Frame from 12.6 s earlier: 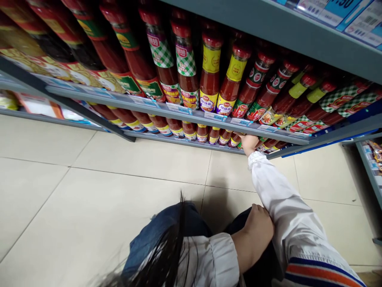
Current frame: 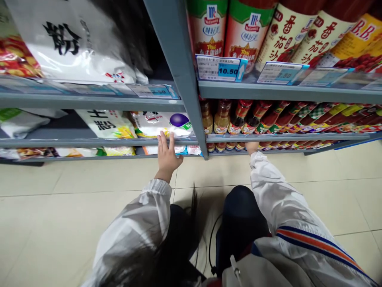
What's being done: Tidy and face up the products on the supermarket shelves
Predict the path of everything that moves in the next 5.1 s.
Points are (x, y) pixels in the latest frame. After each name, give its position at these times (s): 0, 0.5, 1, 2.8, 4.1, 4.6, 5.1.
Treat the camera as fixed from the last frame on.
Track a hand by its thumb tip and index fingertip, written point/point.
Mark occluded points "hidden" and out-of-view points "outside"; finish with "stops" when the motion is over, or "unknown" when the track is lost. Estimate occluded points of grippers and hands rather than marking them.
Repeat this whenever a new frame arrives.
small sauce bottle with yellow and purple label: hidden hidden (250, 147) (240, 146) hidden hidden hidden
left hand: (181, 156)/(171, 133) (180, 158)/(170, 140) (213, 190)/(214, 178) (220, 200)/(220, 186) (223, 199)/(223, 185) stops

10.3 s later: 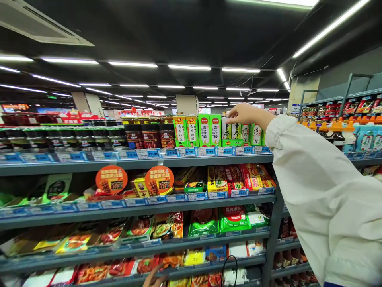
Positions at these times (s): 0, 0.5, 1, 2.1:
green and white wasabi box: (227, 131) (215, 129) stops
right hand: (226, 123)/(228, 118) (209, 120)/(208, 116) (268, 179)/(270, 177) (187, 188)/(186, 185)

